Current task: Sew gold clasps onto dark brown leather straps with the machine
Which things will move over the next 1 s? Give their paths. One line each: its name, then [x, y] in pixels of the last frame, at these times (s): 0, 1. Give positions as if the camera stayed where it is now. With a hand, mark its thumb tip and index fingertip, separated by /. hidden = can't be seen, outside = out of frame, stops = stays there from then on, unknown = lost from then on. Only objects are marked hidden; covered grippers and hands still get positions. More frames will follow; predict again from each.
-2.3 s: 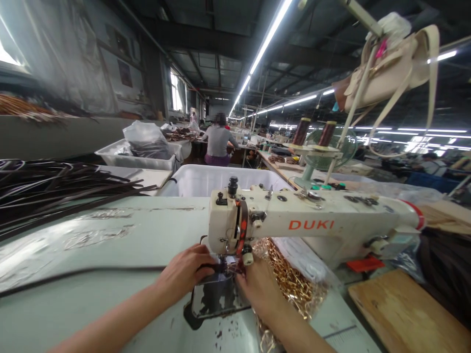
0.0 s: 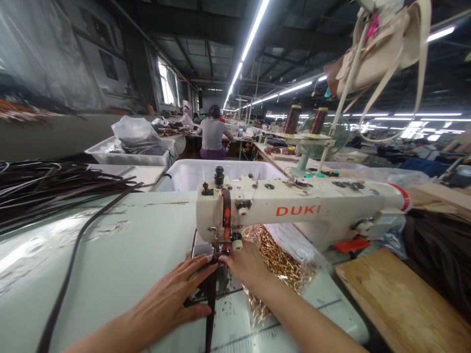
left hand: [207, 305]/[216, 265] [218, 315]/[221, 270]

